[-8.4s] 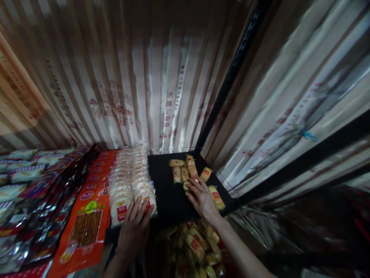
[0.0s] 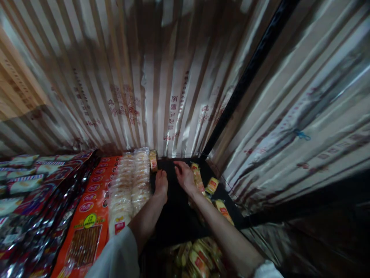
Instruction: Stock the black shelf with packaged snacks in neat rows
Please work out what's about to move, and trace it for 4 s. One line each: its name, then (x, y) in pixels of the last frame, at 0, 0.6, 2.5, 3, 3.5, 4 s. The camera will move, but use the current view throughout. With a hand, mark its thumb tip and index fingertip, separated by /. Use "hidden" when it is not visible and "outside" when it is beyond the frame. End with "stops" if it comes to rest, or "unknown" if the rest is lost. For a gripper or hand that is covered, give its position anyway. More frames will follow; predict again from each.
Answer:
small yellow snack packet with red label: hidden (197, 184) (155, 163) stops
small yellow snack packet with red label: hidden (198, 203) (198, 203) (198, 203) (198, 203) (187, 208)
left hand: (164, 173)/(165, 170) (184, 190)/(186, 188) (160, 171)/(159, 167) unknown
right hand: (177, 167)/(173, 163) (200, 185)/(200, 178) (156, 168)/(155, 165) (169, 174)/(166, 169) (204, 213)/(200, 200) (191, 205)/(187, 206)

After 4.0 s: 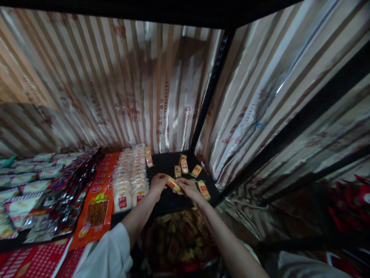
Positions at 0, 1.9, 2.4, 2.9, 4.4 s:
small yellow snack packet with red label: (173, 184) (149, 161) (150, 164) stops
small yellow snack packet with red label: (177, 171) (177, 171) (175, 172) (172, 174) (166, 176)
right hand: (175, 181)/(173, 183) (153, 167)/(150, 161) (172, 169)/(170, 164) (176, 173)/(172, 171) (165, 173)/(169, 170)

